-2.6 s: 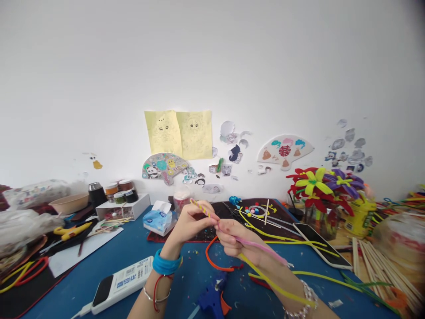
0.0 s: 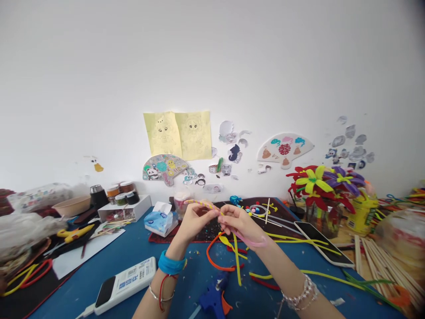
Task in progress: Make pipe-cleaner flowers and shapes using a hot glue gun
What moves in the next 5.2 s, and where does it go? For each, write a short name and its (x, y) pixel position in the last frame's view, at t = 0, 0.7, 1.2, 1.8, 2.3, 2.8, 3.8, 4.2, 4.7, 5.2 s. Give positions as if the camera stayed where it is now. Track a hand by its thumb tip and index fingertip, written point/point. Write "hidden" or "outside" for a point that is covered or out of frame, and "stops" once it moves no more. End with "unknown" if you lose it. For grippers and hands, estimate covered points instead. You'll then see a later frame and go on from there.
twisted pink and yellow pipe cleaners: (224, 218) (225, 219) (224, 215) (217, 220) (219, 214) (218, 229) (220, 210) (223, 228) (223, 229) (220, 210)
left hand: (218, 211)/(218, 214) (221, 218)/(223, 219) (217, 214)/(218, 216) (216, 213)/(216, 215) (219, 211)/(219, 214) (218, 224)/(216, 226) (219, 208)/(221, 210) (222, 225)/(221, 226) (225, 230)/(226, 233) (217, 207)/(217, 210)
right hand: (219, 219)/(221, 219) (224, 222)/(225, 223) (219, 215)/(222, 219) (217, 218)/(220, 222) (220, 217)/(221, 220) (218, 231)/(221, 231) (221, 215)/(218, 220) (222, 235)/(223, 239) (222, 240)/(223, 242) (223, 216)/(221, 217)

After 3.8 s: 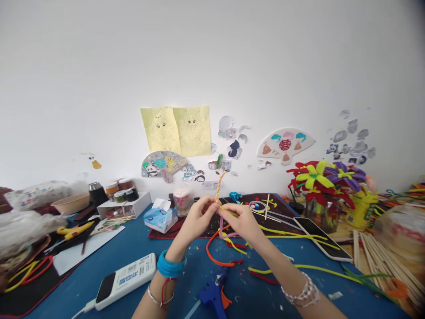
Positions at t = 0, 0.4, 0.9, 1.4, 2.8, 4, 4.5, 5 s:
twisted pink and yellow pipe cleaners: (220, 206) (222, 225) (223, 226) (219, 207) (211, 199) (222, 233) (211, 234) (207, 216)
left hand: (218, 205)/(220, 207) (222, 222)/(221, 223) (225, 227)/(225, 230) (217, 204)/(217, 207) (209, 202)/(212, 200) (219, 232)/(225, 234) (211, 234)/(219, 237) (206, 217)/(210, 221)
right hand: (221, 211)/(218, 217) (222, 232)/(222, 236) (222, 237)/(223, 239) (223, 212)/(221, 214) (224, 239)/(215, 237) (239, 222)/(232, 254) (217, 240)/(214, 255) (212, 223)/(212, 236)

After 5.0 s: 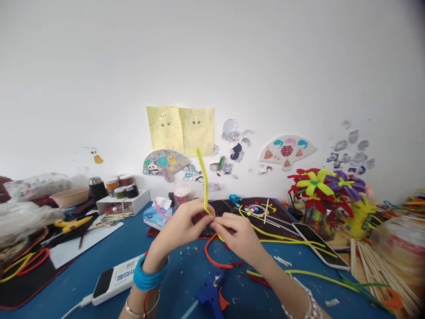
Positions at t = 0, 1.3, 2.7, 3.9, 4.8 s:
twisted pink and yellow pipe cleaners: (212, 215) (216, 209) (218, 213) (229, 246) (230, 259)
left hand: (211, 216)/(215, 221) (216, 210)/(218, 215) (216, 209)/(216, 216) (229, 247)/(229, 252) (230, 259)/(229, 266)
right hand: (216, 222)/(216, 235) (220, 218)/(216, 225) (218, 219)/(215, 228) (231, 255)/(231, 259) (238, 264)/(230, 259)

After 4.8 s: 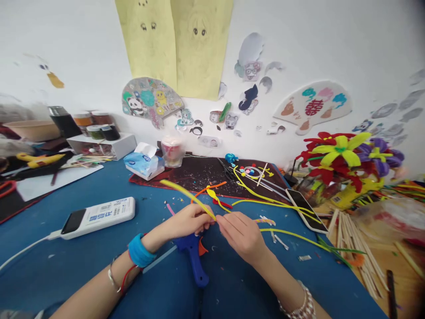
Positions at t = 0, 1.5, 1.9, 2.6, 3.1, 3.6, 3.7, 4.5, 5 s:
twisted pink and yellow pipe cleaners: (215, 219) (214, 225) (211, 223) (214, 238) (211, 232) (210, 229) (210, 231) (208, 241) (211, 233)
left hand: (215, 218)/(213, 225) (213, 226)/(216, 231) (213, 222)/(209, 228) (209, 236)/(219, 237) (212, 229)/(208, 239) (209, 231)/(207, 232) (209, 232)/(207, 234) (210, 243)/(207, 251) (212, 235)/(211, 239)
right hand: (223, 224)/(216, 218) (216, 226)/(214, 238) (220, 232)/(211, 228) (218, 237)/(218, 248) (222, 240)/(212, 236) (215, 231)/(209, 235) (214, 231)/(208, 240) (218, 252)/(210, 241) (212, 235)/(205, 248)

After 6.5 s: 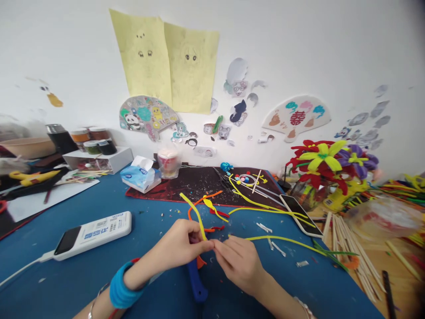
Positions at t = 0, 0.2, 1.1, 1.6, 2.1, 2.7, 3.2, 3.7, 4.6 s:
twisted pink and yellow pipe cleaners: (212, 244) (209, 248) (209, 256) (211, 251) (211, 255) (208, 251) (211, 253) (212, 257) (211, 260)
left hand: (214, 243)/(202, 250) (213, 248)/(200, 256) (210, 256)/(199, 260) (212, 251)/(206, 255) (209, 253)/(213, 259) (208, 252)/(204, 257) (212, 255)/(210, 258) (210, 260)/(202, 264) (211, 259)/(205, 268)
right hand: (219, 250)/(211, 245) (217, 254)/(210, 249) (214, 261)/(208, 262) (213, 255)/(206, 265) (213, 252)/(208, 266) (217, 256)/(210, 254) (213, 255)/(213, 261) (218, 263)/(212, 260) (217, 264)/(214, 263)

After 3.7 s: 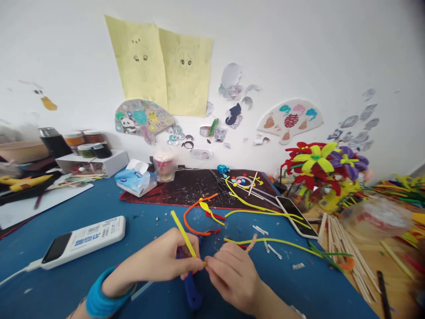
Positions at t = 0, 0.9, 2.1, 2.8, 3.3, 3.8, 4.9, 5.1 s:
twisted pink and yellow pipe cleaners: (205, 262) (204, 266) (226, 194) (224, 175) (234, 163) (221, 183) (232, 181) (225, 163)
left hand: (203, 265)/(195, 270) (204, 264)/(198, 274) (214, 196)/(222, 199) (181, 165)/(184, 162) (222, 199)/(221, 212) (210, 180)/(204, 198) (221, 187)/(214, 201) (214, 178)/(207, 195)
right hand: (211, 268)/(205, 265) (210, 269)/(207, 268) (226, 189)/(215, 188) (224, 168)/(225, 183) (235, 164)/(228, 173) (208, 229)/(201, 230) (234, 170)/(247, 175) (233, 170)/(244, 179)

